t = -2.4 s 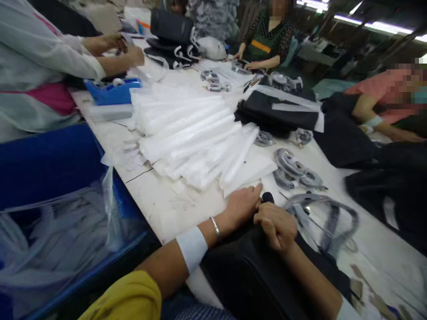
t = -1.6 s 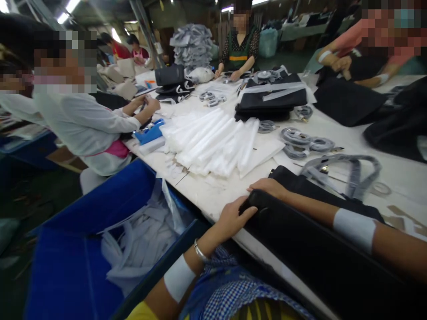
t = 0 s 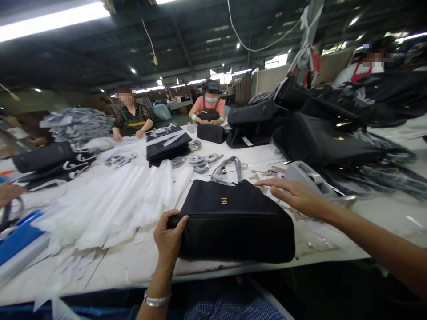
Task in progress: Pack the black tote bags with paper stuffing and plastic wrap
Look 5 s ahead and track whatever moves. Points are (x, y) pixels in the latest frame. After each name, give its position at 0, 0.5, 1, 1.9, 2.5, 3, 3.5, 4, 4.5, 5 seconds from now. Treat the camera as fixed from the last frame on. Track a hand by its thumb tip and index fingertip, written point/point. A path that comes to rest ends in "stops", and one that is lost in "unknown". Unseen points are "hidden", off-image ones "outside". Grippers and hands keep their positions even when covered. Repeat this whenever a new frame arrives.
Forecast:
black tote bag: (230, 222) (228, 221) (230, 222) (226, 217) (227, 213) (225, 218) (223, 221) (218, 208) (196, 169) (209, 225)
left hand: (184, 214)/(178, 213) (179, 220)/(175, 217) (179, 221)/(175, 221) (186, 233)/(180, 234) (187, 233)/(181, 234) (183, 222)/(181, 223) (197, 237)/(199, 220) (203, 213)/(197, 213) (213, 191)/(214, 181) (221, 281)/(230, 258)
right hand: (268, 189)/(256, 186) (269, 228)/(267, 214) (285, 201)/(258, 207) unknown

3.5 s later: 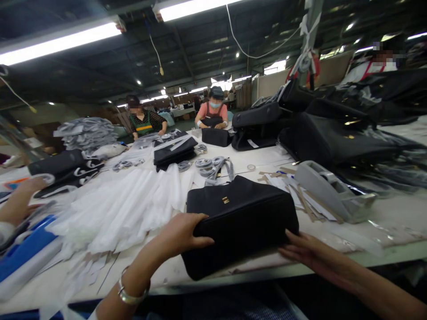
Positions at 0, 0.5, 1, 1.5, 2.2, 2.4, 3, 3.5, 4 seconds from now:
black tote bag: (237, 222) (232, 209) (209, 169) (223, 227) (230, 221) (231, 225) (238, 225) (243, 212) (252, 205)
left hand: (211, 239)/(212, 222) (217, 214)/(210, 214) (227, 191)/(226, 182) (244, 282)/(251, 259) (186, 245)/(179, 238) (178, 240)/(178, 236) (188, 232)/(186, 218) (249, 185)/(256, 179) (256, 182)/(254, 184)
right hand: (287, 231)/(279, 228) (237, 210)/(231, 204) (222, 183)/(223, 178) (240, 242)/(231, 237) (272, 222)/(269, 208) (286, 189)/(269, 192) (286, 212)/(281, 196) (298, 200)/(280, 198) (280, 191)/(272, 191)

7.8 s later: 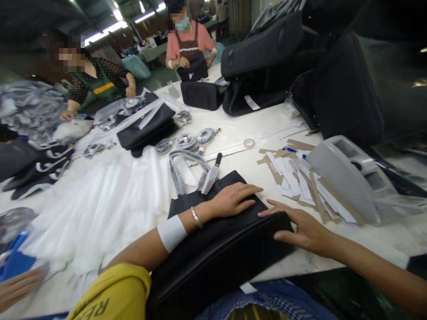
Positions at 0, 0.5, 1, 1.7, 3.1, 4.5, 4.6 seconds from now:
black tote bag: (223, 242) (226, 246) (226, 239) (226, 248) (218, 239) (223, 233) (224, 231)
white foam wrap roll: hidden hidden hidden hidden (128, 209) (132, 199) (128, 198)
left hand: (253, 201)/(261, 191) outside/(152, 271) (167, 268)/(168, 261) (158, 291)/(165, 263) (167, 274)/(153, 255) (208, 223)/(208, 216) (207, 222)/(206, 218)
right hand: (274, 236)/(265, 215) (276, 222)/(277, 214) (264, 213)/(267, 200) (267, 217)/(270, 204) (261, 209)/(267, 205) (137, 199)/(143, 196) (139, 192)/(145, 189)

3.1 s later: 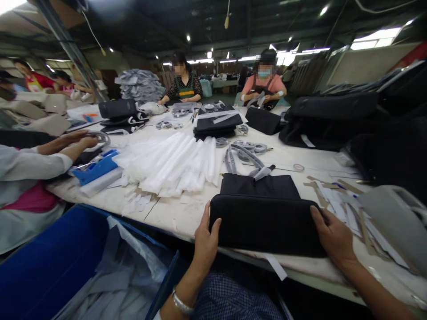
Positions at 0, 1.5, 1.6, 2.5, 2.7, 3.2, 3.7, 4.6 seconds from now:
black tote bag: (266, 215) (268, 215) (269, 214) (277, 225) (275, 223) (270, 226) (267, 225) (264, 223)
left hand: (218, 218)/(209, 201) (259, 201)/(256, 198) (256, 201)/(253, 200) (269, 211)/(257, 199) (266, 208)/(255, 198) (233, 204)/(232, 195) (222, 201)/(220, 199) (218, 208)/(220, 199)
right hand: (313, 209)/(313, 214) (203, 163)/(205, 164) (208, 159)/(209, 160) (310, 215)/(308, 218) (314, 189)/(301, 205) (308, 215)/(306, 203) (312, 216)/(317, 206) (314, 211)/(310, 211)

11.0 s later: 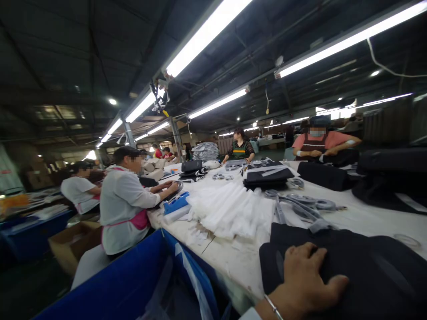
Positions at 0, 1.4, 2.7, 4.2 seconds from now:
black tote bag: (340, 271) (366, 300) outside (381, 313)
translucent plastic wrap strip: hidden outside (264, 280) (298, 275)
left hand: (349, 283)/(328, 249) outside (275, 270)/(265, 255) (360, 304)/(366, 293)

